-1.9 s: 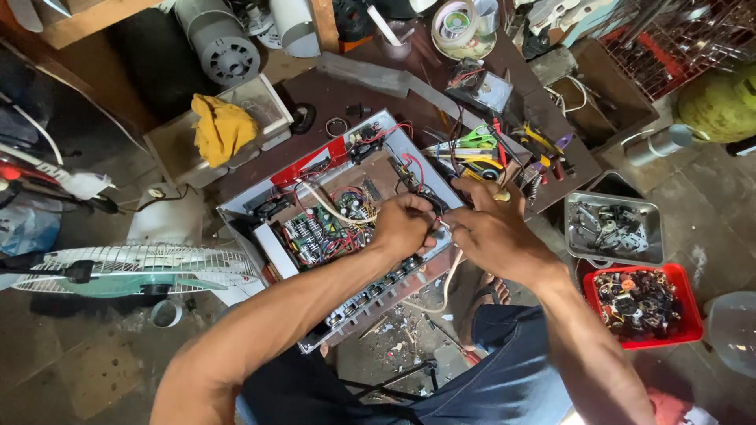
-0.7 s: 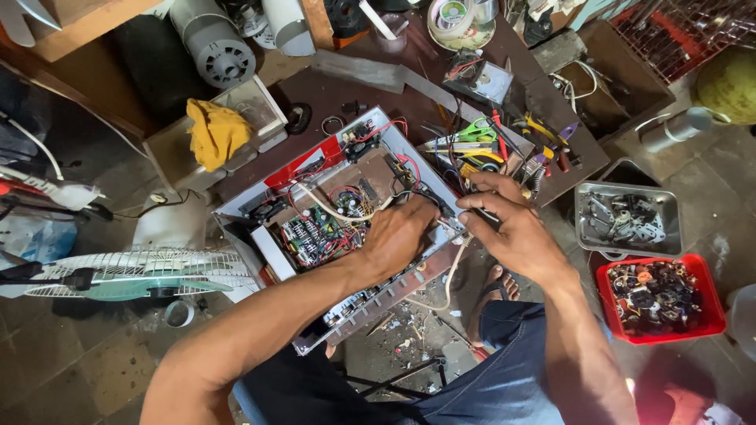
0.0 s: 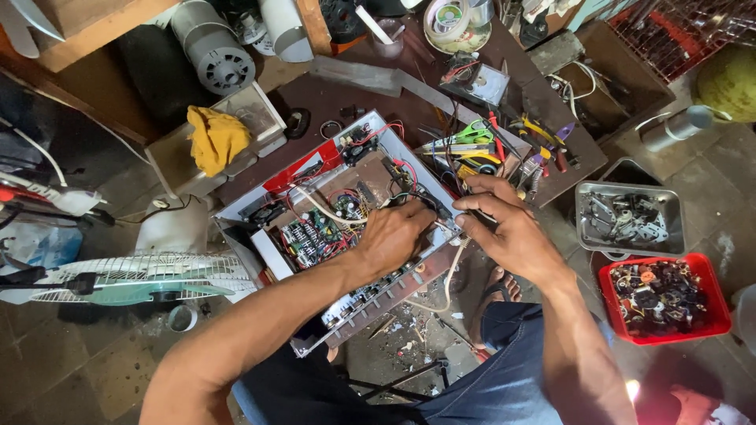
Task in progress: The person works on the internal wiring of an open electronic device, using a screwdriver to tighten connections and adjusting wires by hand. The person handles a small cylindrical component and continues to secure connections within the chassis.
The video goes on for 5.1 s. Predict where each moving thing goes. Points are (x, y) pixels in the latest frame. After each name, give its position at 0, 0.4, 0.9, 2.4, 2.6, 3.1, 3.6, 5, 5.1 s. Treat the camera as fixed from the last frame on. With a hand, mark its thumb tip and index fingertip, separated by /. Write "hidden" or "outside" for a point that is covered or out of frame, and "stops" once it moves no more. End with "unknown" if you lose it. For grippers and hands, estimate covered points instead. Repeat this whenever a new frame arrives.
left hand: (419, 228)/(427, 227) (419, 229)/(425, 229) (390, 205)/(392, 192) (297, 197)/(289, 191) (275, 191)/(265, 185) (276, 190)/(264, 182) (273, 185)/(262, 180) (278, 190)/(269, 185) (280, 189)/(271, 184)
right hand: (459, 223)/(455, 205) (461, 221)/(458, 205) (490, 197)/(490, 196) (450, 211)/(450, 206) (429, 211)/(442, 210) (436, 209)/(437, 205) (458, 202)/(439, 198) (465, 217)/(440, 218) (468, 217)/(442, 221)

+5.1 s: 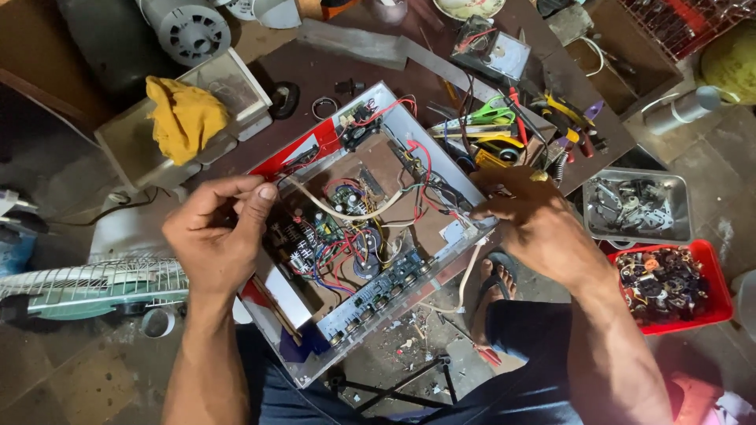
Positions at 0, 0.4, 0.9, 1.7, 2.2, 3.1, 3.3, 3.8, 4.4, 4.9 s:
left hand: (269, 182)/(257, 176) (270, 184)/(258, 176) (272, 191)/(262, 183) (342, 226)/(337, 210) (436, 235)/(446, 223) (453, 224)/(465, 216) (448, 222)/(459, 220) (431, 226)/(437, 226) (445, 230)/(451, 216) (437, 232)/(448, 221)
right hand: (501, 213)/(470, 219) (509, 226)/(483, 231) (494, 218)/(480, 231) (515, 187)/(504, 186) (518, 180)/(507, 176) (528, 179)/(518, 183) (530, 180)/(522, 183) (532, 183)/(516, 179) (498, 215)/(488, 215) (591, 149)/(580, 148)

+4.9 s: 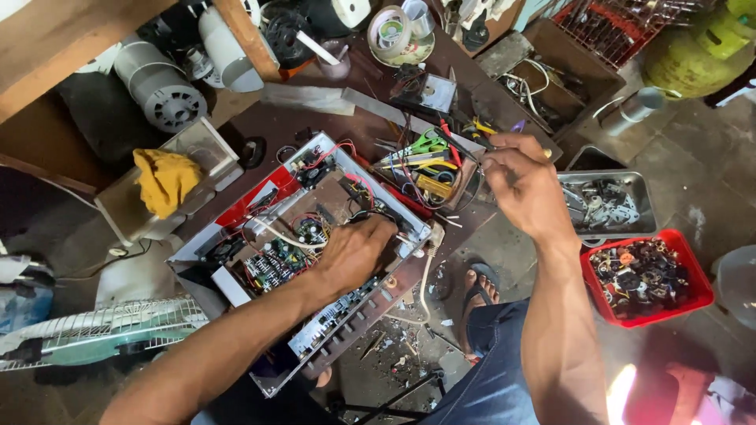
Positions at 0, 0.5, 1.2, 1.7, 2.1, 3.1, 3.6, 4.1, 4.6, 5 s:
black electrical tape roll: (287, 155) (287, 155) (287, 155) (287, 155) (287, 155) (299, 154) (309, 154) (385, 317) (383, 333) (373, 319)
left hand: (383, 247)/(391, 238) (368, 250)/(383, 235) (127, 245)/(123, 244) (121, 261)/(118, 253) (117, 261)/(115, 254) (276, 151)/(285, 155) (293, 168)/(284, 168) (380, 355)/(368, 334) (347, 364)/(365, 358) (344, 351)/(359, 339)
right hand: (489, 165)/(483, 164) (495, 165)/(484, 155) (471, 203)/(460, 191) (456, 202)/(461, 191) (455, 203)/(461, 190) (472, 191)/(472, 174) (461, 188)/(462, 167) (410, 330)/(409, 305) (396, 351)/(396, 325) (387, 327)/(391, 326)

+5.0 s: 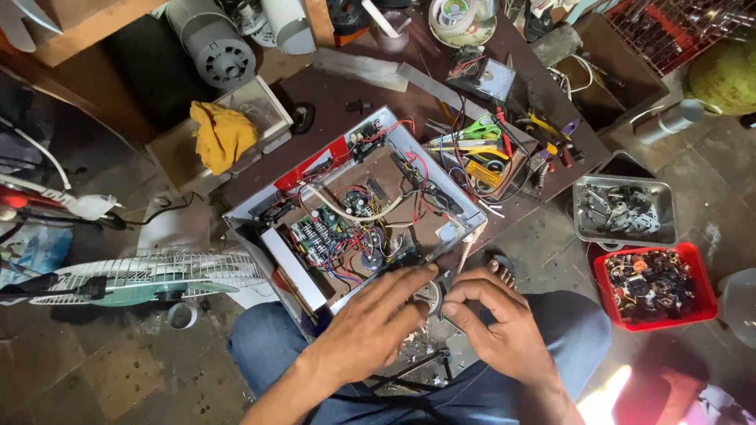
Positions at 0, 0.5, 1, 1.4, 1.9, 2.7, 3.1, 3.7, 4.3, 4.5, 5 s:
black electrical tape roll: (430, 295) (433, 274) (478, 222) (487, 219) (473, 223) (478, 218) (450, 233) (438, 233) (435, 239) stops
white power cord: (462, 260) (460, 268) (457, 276) stops
left hand: (395, 321)/(416, 312) (451, 297)/(445, 286) (421, 214)/(425, 214) (431, 211)/(430, 209) (454, 214)/(441, 219) (441, 224)/(436, 213) (436, 218)/(436, 215) (439, 231)/(432, 213) (437, 217)/(439, 229) (439, 216)/(438, 223) (437, 214)/(436, 222)
right hand: (446, 304)/(449, 303) (456, 275)/(460, 263) (505, 207)/(512, 208) (507, 202)/(513, 200) (486, 202)/(489, 201) (491, 200)/(497, 197) (467, 219)/(465, 215) (449, 213)/(449, 213) (449, 214)/(443, 206) (457, 207)/(450, 207) (458, 206)/(454, 209)

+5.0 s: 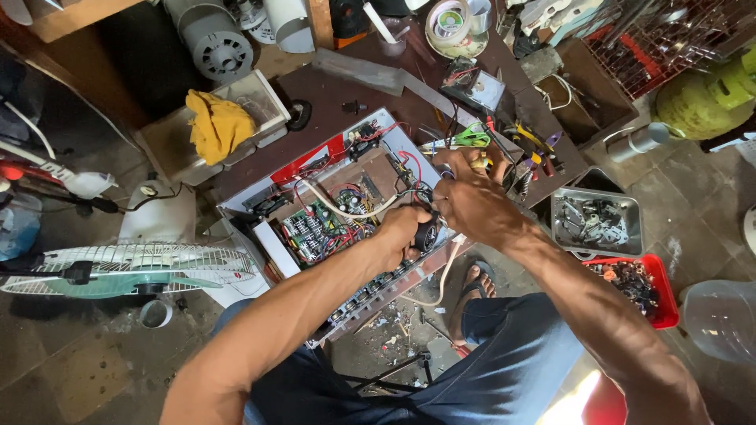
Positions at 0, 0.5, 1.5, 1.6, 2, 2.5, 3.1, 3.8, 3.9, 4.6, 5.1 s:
right hand: (451, 205)/(446, 208) (445, 209)/(442, 208) (433, 199)/(434, 199) (438, 201)/(440, 197) (440, 198)/(437, 187) (445, 207)/(446, 201) (448, 208)/(448, 203) (448, 210)/(452, 207) (448, 210)/(452, 207) (449, 212)/(451, 206) (447, 210)/(446, 203)

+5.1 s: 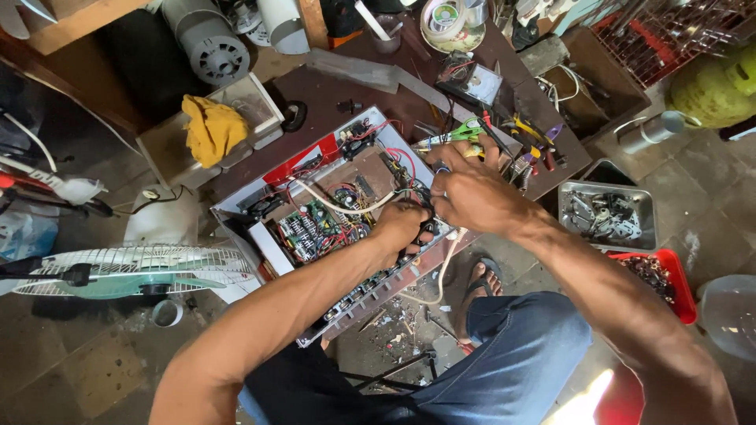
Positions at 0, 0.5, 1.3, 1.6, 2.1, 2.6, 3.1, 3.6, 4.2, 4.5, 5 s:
right hand: (440, 206)/(439, 200) (439, 204)/(440, 200) (441, 203)/(443, 198) (439, 202)/(440, 195) (440, 200)/(439, 194) (440, 202)/(443, 196) (442, 201)/(442, 196) (441, 201)/(441, 196) (439, 201)/(440, 195) (436, 204)/(429, 201) (436, 225)/(437, 226)

